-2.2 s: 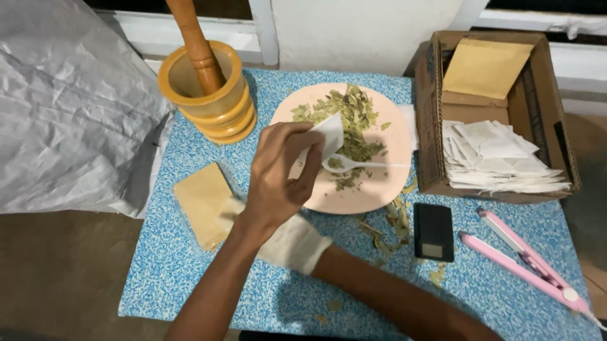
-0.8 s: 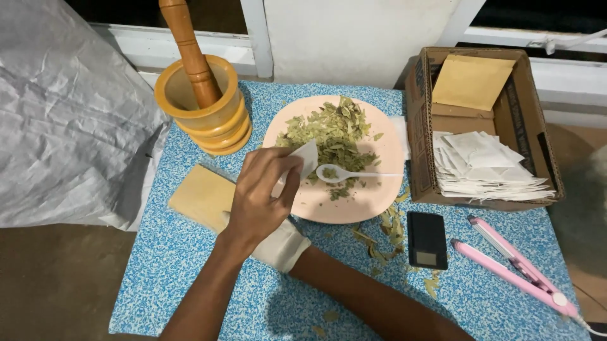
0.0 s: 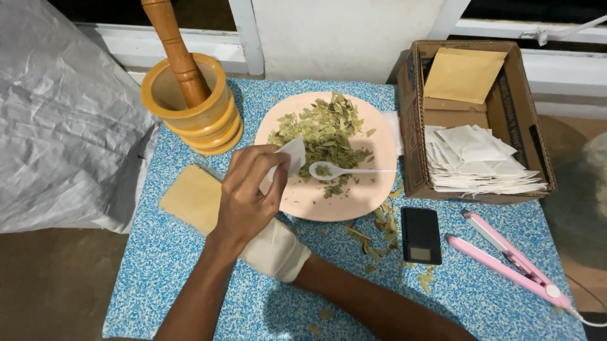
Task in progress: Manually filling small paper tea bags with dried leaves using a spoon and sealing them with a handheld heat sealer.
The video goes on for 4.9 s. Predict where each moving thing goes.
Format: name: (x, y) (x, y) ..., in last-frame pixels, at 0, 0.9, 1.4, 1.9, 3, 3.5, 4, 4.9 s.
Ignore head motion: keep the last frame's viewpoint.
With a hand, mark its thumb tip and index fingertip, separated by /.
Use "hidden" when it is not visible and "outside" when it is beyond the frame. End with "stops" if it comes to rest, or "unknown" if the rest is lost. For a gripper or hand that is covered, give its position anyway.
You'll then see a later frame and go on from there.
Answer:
white filled tea bag: (290, 157) (312, 175) (328, 208) (345, 206) (343, 213) (342, 220) (323, 200) hidden
brown paper pouch: hidden (324, 239) (348, 226) (351, 243) (347, 240) (353, 244) (365, 236) (338, 182)
left hand: (282, 163)/(289, 161) (311, 188)/(311, 180) (343, 210)/(339, 203) (346, 212)/(350, 206) (350, 225)/(348, 217) (350, 226)/(353, 228) (330, 204)/(332, 200) (340, 205)/(341, 199)
right hand: (229, 227)/(235, 239) (350, 218)/(351, 219) (360, 220)/(361, 207) (371, 214)/(366, 212) (370, 231)/(360, 213) (371, 226)/(364, 221) (395, 223)/(392, 221) (358, 214)/(357, 199)

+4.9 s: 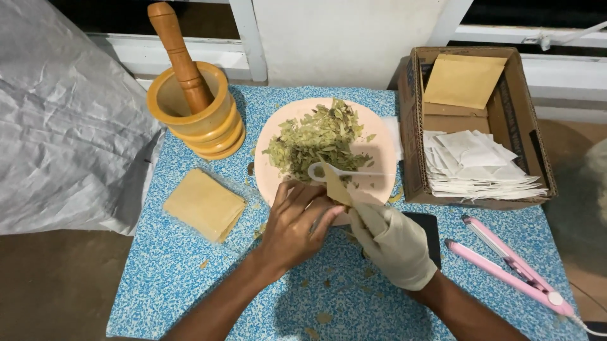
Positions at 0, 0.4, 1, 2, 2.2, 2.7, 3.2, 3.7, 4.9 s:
white filled tea bag: hidden hidden (299, 167) (291, 190) (291, 190) (285, 188) (309, 173) (306, 171) (317, 171)
brown paper pouch: (337, 186) (339, 192) (356, 173) (346, 185) (347, 184) (346, 179) (350, 189) (346, 188) (353, 191)
left hand: (339, 208)/(340, 203) (340, 208)/(332, 211) (303, 175)/(297, 176) (306, 176)/(313, 183) (306, 175)/(314, 183) (304, 175)/(312, 182) (307, 176)/(314, 176) (301, 175)/(311, 175) (310, 177)/(319, 173)
right hand: (357, 218)/(356, 203) (357, 204)/(362, 188) (398, 183)/(393, 177) (379, 191)/(382, 183) (379, 191)/(381, 184) (378, 190)/(379, 175) (375, 193)/(374, 182) (371, 203)/(364, 186) (378, 195)/(358, 190)

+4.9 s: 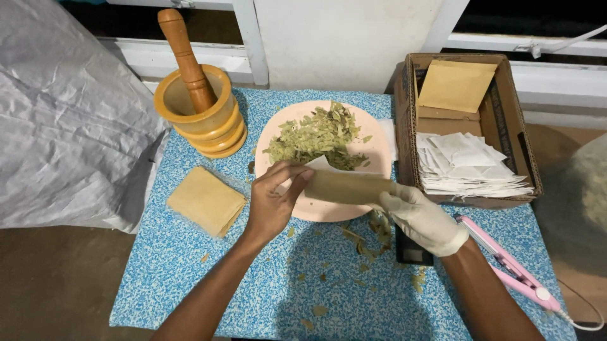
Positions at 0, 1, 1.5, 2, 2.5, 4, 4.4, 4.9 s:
white filled tea bag: (314, 169) (308, 179) (310, 195) (312, 197) (294, 187) (298, 185) (297, 189) (343, 177)
brown paper pouch: (348, 188) (359, 183) (363, 181) (360, 178) (351, 190) (354, 189) (350, 194) (343, 213)
left hand: (307, 174)/(316, 170) (321, 179)/(322, 176) (330, 189)/(320, 187) (328, 189)/(315, 195) (314, 174)/(314, 176) (313, 177)/(317, 173) (307, 173)/(315, 172) (355, 253)/(350, 182)
right hand: (373, 193)/(354, 188) (386, 192)/(361, 182) (399, 182)/(368, 172) (402, 192)/(378, 179) (393, 201)/(376, 187) (391, 196)/(364, 180) (394, 199)/(371, 183) (391, 201)/(346, 209)

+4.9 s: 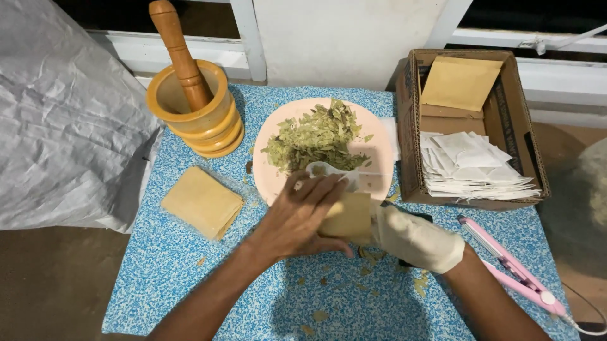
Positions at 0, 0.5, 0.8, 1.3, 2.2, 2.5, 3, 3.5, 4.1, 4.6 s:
white filled tea bag: (341, 180) (349, 190) (338, 181) (360, 202) (386, 178) (381, 182) (372, 190) (369, 192) (368, 194) (364, 196)
brown paper pouch: (341, 217) (338, 218) (334, 211) (346, 238) (323, 193) (326, 195) (324, 194) (324, 195) (326, 199) (329, 200)
left hand: (354, 258)/(349, 185) (346, 242)/(346, 191) (342, 236)/(334, 188) (356, 265)/(360, 211) (343, 212)/(320, 168) (347, 215)/(325, 170) (347, 217)/(321, 169) (346, 218)/(323, 170) (349, 223)/(326, 172) (344, 226)/(327, 173)
right hand: (391, 205)/(345, 213) (392, 202)/(336, 209) (393, 193)/(349, 211) (360, 210)/(359, 184) (380, 184)/(398, 172) (376, 191)/(391, 167) (367, 206)/(381, 175) (363, 202)/(369, 177) (360, 207)/(366, 184) (367, 198)/(373, 185)

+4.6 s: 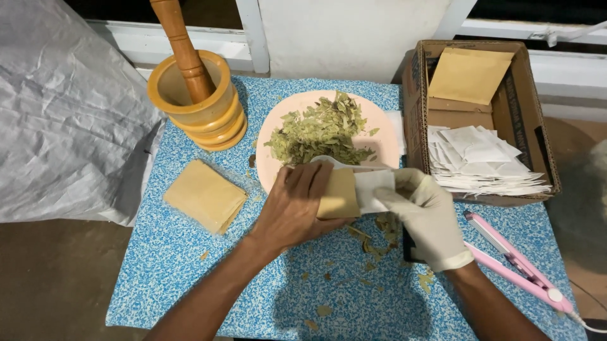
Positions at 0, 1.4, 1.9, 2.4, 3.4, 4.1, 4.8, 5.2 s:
brown paper pouch: (334, 194) (343, 220) (346, 224) (348, 226) (346, 222) (346, 222) (349, 226) (345, 221)
left hand: (348, 221)/(332, 167) (350, 258)/(351, 185) (356, 260)/(355, 194) (356, 262)/(359, 196) (356, 257)/(356, 190) stops
right hand: (374, 192)/(379, 179) (385, 237)/(372, 220) (382, 229)/(367, 236) (374, 226)/(358, 214) (376, 235)/(373, 229) (393, 235)/(371, 221) (374, 246)/(384, 257) (396, 230)/(369, 222)

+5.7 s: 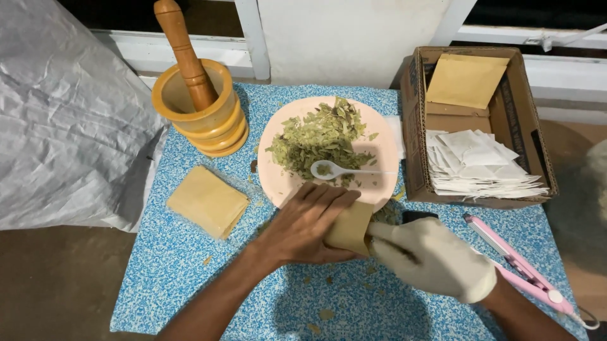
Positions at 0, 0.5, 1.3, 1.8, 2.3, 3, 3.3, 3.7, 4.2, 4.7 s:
brown paper pouch: (346, 226) (346, 224) (345, 220) (343, 218) (346, 224) (345, 217) (349, 208) (352, 210) (356, 219) (358, 223)
left hand: (357, 262)/(357, 195) (357, 258)/(352, 192) (356, 252)/(350, 188) (355, 247)/(349, 189) (358, 255)/(356, 195) (359, 250)/(350, 182) (362, 248)/(352, 176) (347, 207)/(342, 195) (352, 209)/(347, 196) (354, 210)/(349, 201)
right hand: (377, 244)/(380, 247) (382, 236)/(399, 271) (388, 229)/(369, 210) (367, 231)/(383, 248) (381, 247)/(388, 263) (363, 218)/(358, 190) (353, 215)/(352, 207) (357, 215)/(366, 214) (348, 227)/(351, 212) (354, 222)/(357, 213)

